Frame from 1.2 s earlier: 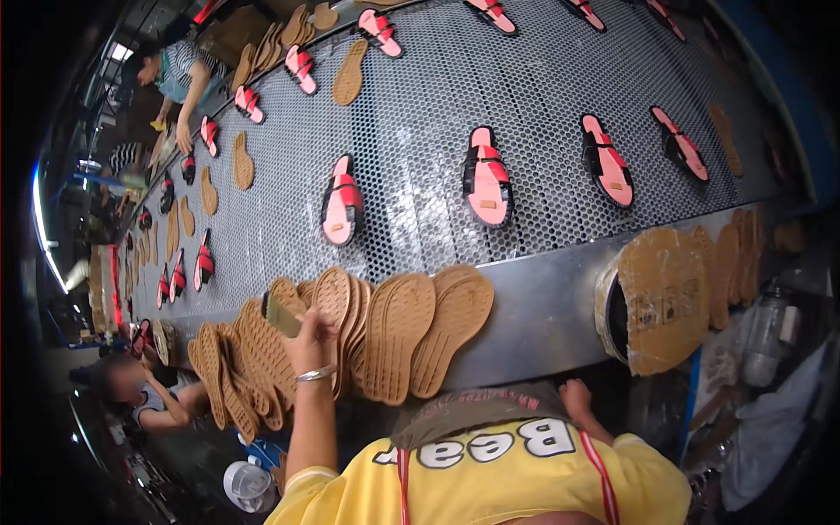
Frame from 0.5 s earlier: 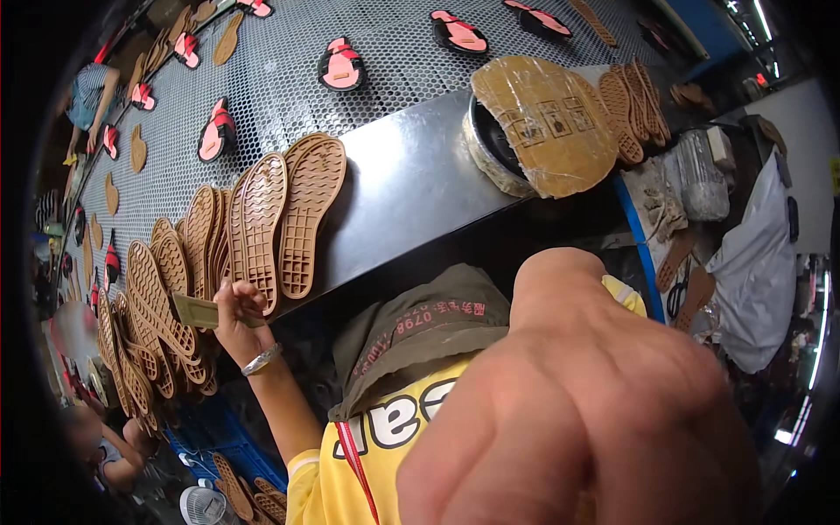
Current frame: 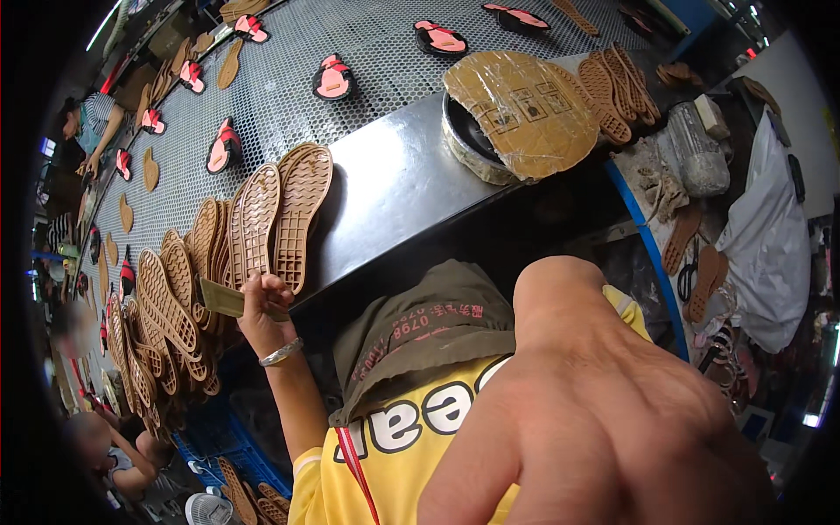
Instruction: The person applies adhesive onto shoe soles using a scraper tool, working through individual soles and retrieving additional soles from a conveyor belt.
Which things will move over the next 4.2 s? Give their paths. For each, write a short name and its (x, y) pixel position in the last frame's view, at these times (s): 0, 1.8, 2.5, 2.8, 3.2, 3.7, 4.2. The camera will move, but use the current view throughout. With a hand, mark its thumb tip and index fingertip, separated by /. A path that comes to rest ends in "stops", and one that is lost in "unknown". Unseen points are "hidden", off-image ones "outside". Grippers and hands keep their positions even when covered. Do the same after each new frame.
pale green adhesive scraper: (236, 302) (485, 131) (442, 135) (431, 132) (396, 162) (360, 222) (352, 230)
brown rubber shoe sole: (257, 226) (285, 217) (369, 211) (372, 214) (376, 197) (361, 164) (361, 172)
left hand: (251, 273)/(259, 283) (260, 202)/(286, 184) (340, 198)/(381, 186) (347, 208)/(379, 193) (346, 170)/(387, 176) (332, 136)/(372, 129) (336, 126)/(383, 132)
right hand: (686, 443)/(551, 471) (495, 127)/(489, 121) (462, 125)/(451, 121) (447, 124)/(438, 120) (414, 154)/(404, 149) (377, 220)/(365, 209) (381, 226)/(360, 224)

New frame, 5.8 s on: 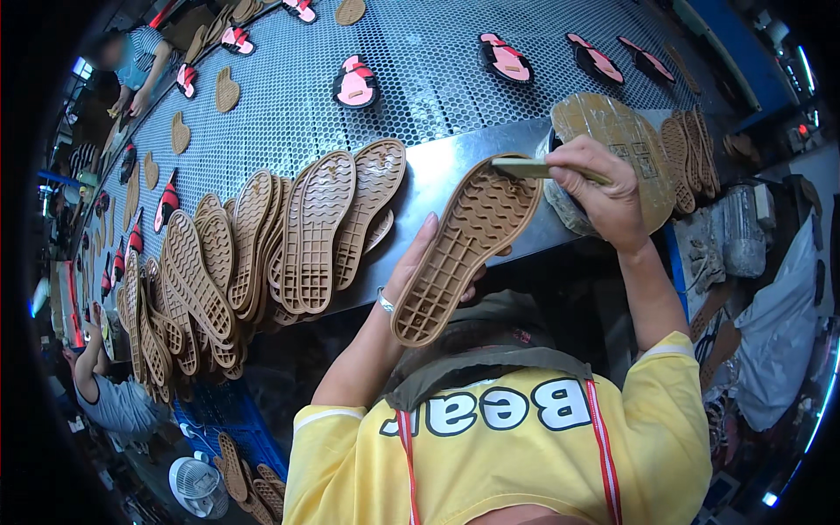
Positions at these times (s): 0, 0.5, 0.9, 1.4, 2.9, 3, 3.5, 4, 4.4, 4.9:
pale green adhesive scraper: (541, 169) (539, 172) (490, 243) (506, 171) (638, 186) (686, 197) (640, 216) (591, 194) (594, 191) (567, 184)
brown rubber shoe sole: (461, 249) (465, 231) (458, 187) (459, 204) (514, 159) (573, 78) (609, 25) stops
brown rubber shoe sole: (316, 231) (316, 231) (316, 231) (316, 231) (316, 231) (316, 231) (316, 231) (325, 215) (329, 234) (461, 221)
left hand: (428, 211)/(487, 219) (424, 197)/(488, 197) (419, 156)/(465, 154) (419, 171)/(473, 166) (485, 114)/(520, 117) (544, 24)/(561, 33) (425, 131)/(412, 100) (346, 246)/(333, 210) (324, 252)/(297, 209) (434, 199)/(472, 195)
right hand: (553, 177)/(548, 163) (548, 168)/(547, 164) (506, 232)/(504, 233) (525, 185)/(517, 173) (663, 193)/(653, 180) (707, 212)/(699, 196) (660, 227)/(655, 214) (601, 193)/(598, 185) (606, 187)/(601, 181) (591, 180)/(580, 170)

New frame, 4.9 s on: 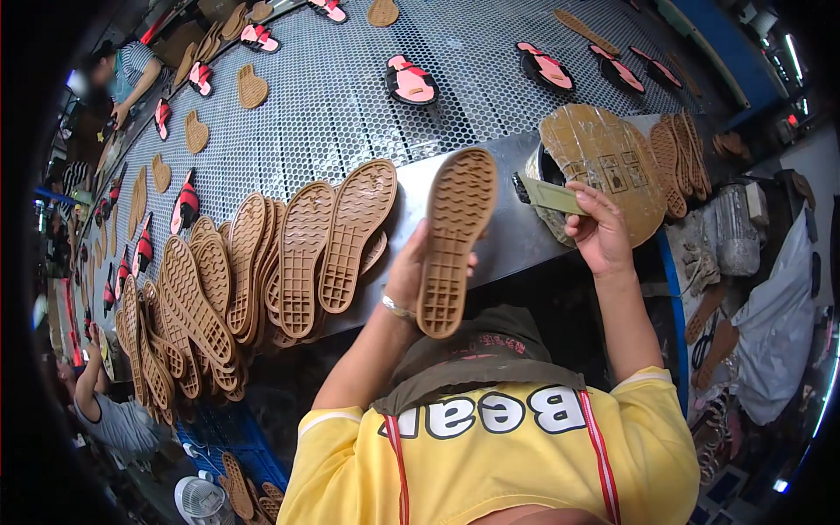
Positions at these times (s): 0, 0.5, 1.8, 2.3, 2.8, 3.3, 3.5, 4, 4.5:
pale green adhesive scraper: (558, 198) (552, 189) (450, 278) (513, 211) (537, 174) (537, 173) (515, 176) (490, 276) (498, 145)
brown rubber shoe sole: (453, 241) (479, 249) (450, 189) (470, 213) (458, 244) (454, 239) (456, 222) (428, 192) (444, 231)
left hand: (425, 220)/(463, 214) (460, 242)/(487, 226) (433, 144)/(476, 153) (462, 158)/(499, 180) (427, 199)/(486, 207) (412, 207)/(473, 201) (421, 192)/(471, 188) (391, 163)/(444, 159) (404, 199)/(459, 191)
right hand: (582, 193)/(570, 184) (572, 186)/(563, 176) (473, 282)/(460, 271) (547, 216)/(531, 211) (554, 179)/(544, 163) (548, 170)/(546, 163) (525, 170)/(522, 166) (501, 273)/(490, 265) (517, 162)/(508, 149)

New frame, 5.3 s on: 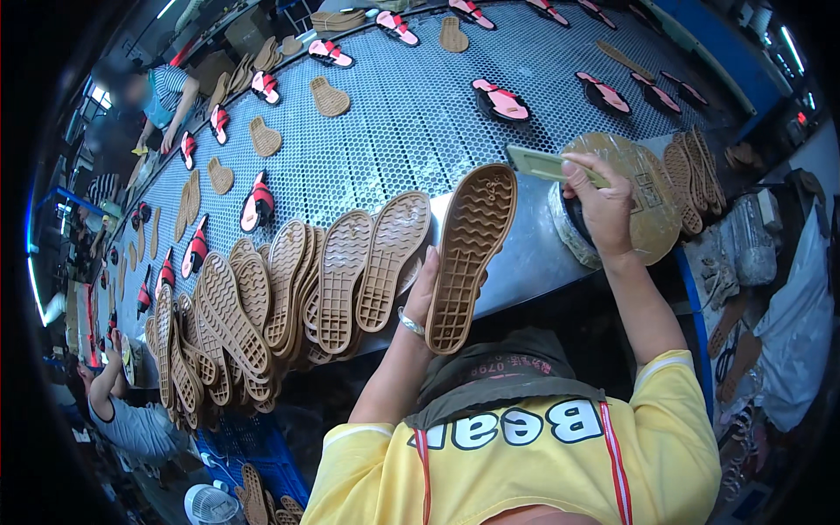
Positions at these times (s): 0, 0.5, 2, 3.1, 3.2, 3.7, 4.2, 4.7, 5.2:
pale green adhesive scraper: (551, 167) (623, 204) (607, 226) (572, 209) (566, 208) (514, 237) (481, 287) (475, 306) (529, 233)
brown rubber shoe sole: (467, 259) (540, 172) (603, 69) stops
brown rubber shoe sole: (390, 259) (390, 259) (429, 248) (497, 268) (496, 269) (481, 256) (469, 228) (479, 227) (487, 249)
left hand: (428, 244)/(471, 236) (490, 146)/(524, 151) (420, 283)/(404, 258) (475, 265)/(501, 250) (481, 269)/(501, 248) (456, 234)/(489, 229) (446, 204)/(480, 202) (460, 195)/(494, 196) (472, 206)/(508, 222)
right hand: (566, 167)/(561, 157) (640, 216)/(640, 203) (616, 220)/(612, 215) (590, 203)/(580, 197) (585, 203)/(575, 197) (532, 232)/(522, 225) (496, 286)/(489, 278) (495, 309)/(484, 299) (560, 237)/(548, 234)

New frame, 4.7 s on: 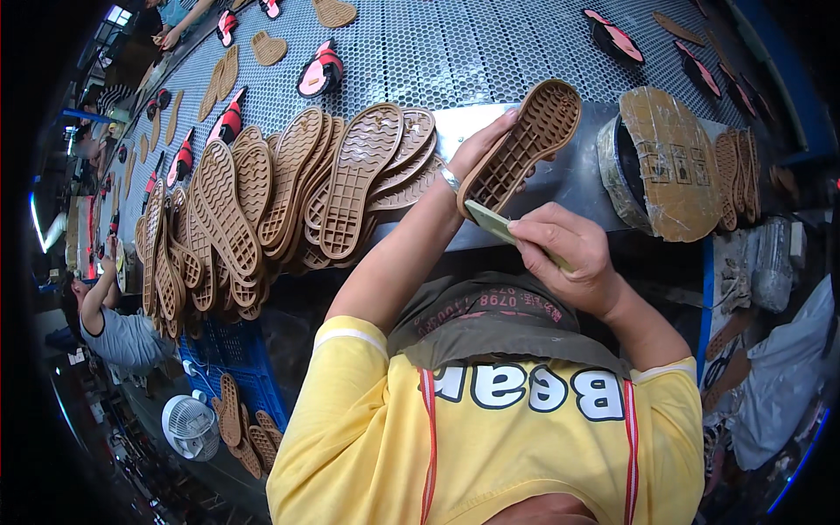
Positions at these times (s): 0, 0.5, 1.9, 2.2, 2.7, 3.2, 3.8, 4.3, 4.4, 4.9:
pale green adhesive scraper: (507, 231) (581, 166) (558, 173) (553, 223) (566, 125) (543, 194) (774, 231) (665, 182) (654, 168) (649, 180)
brown rubber shoe sole: (518, 148) (526, 172) (522, 143) (509, 132) (518, 168) (537, 156) (716, 43) stops
brown rubber shoe sole: (357, 180) (357, 180) (357, 180) (357, 180) (357, 180) (357, 180) (357, 180) (378, 149) (368, 158) (361, 172)
left hand: (507, 109)/(541, 120) (521, 121)/(554, 150) (494, 119)/(532, 126) (481, 106)/(527, 113) (487, 134)/(533, 146) (504, 124)/(542, 137) outside (393, 151)/(385, 129) (365, 178)/(355, 156) (356, 190)/(339, 152)
right hand: (528, 240)/(519, 225) (612, 180)/(603, 172) (572, 166)/(573, 165) (568, 225)/(564, 213) (588, 147)/(586, 133) (574, 180)/(568, 175) (779, 248)/(780, 236) (678, 185)/(676, 177) (665, 171)/(663, 164) (660, 176)/(656, 170)

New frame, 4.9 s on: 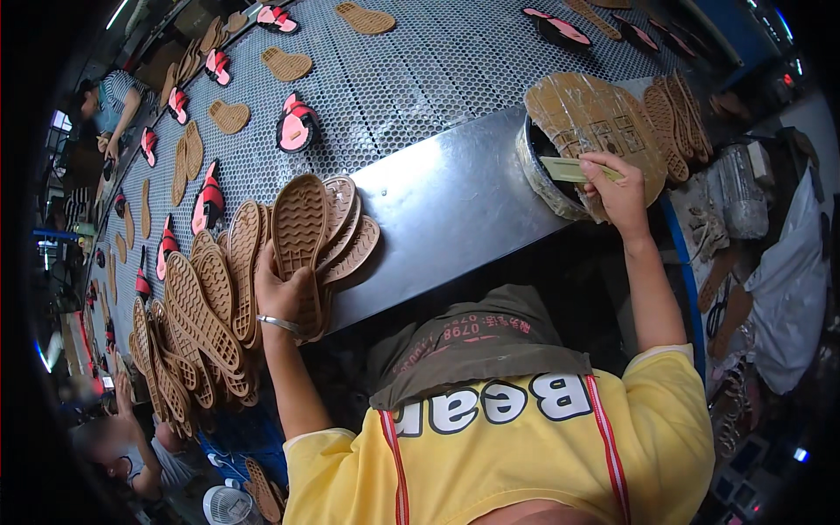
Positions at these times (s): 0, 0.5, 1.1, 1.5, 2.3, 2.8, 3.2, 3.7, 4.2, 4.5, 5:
pale green adhesive scraper: (575, 171) (558, 171) (524, 164) (499, 173) (428, 265) (416, 282) (453, 230) (496, 152) (494, 161) (464, 191) (447, 271)
brown rubber shoe sole: (301, 253) (376, 239) (425, 249) (425, 257) (391, 209) (390, 214) (403, 232) (404, 259) (398, 256) (399, 224) (388, 212)
left hand: (304, 269)/(279, 238) (379, 211)/(404, 194) (413, 224)/(455, 212) (431, 226)/(460, 203) (394, 154)/(434, 152) (398, 150)/(442, 150) (410, 153)/(453, 161) (390, 201)/(449, 200) (380, 215)/(440, 203) (391, 180)/(434, 173) (372, 174)/(421, 160)
right hand: (585, 163)/(580, 157) (581, 160)/(571, 156) (541, 153)/(531, 148) (514, 163)/(502, 157) (440, 264)/(431, 253) (440, 287)/(423, 280) (489, 226)/(472, 228) (517, 155)/(506, 139) (507, 157)/(505, 148) (477, 185)/(473, 182) (469, 256)/(457, 247)

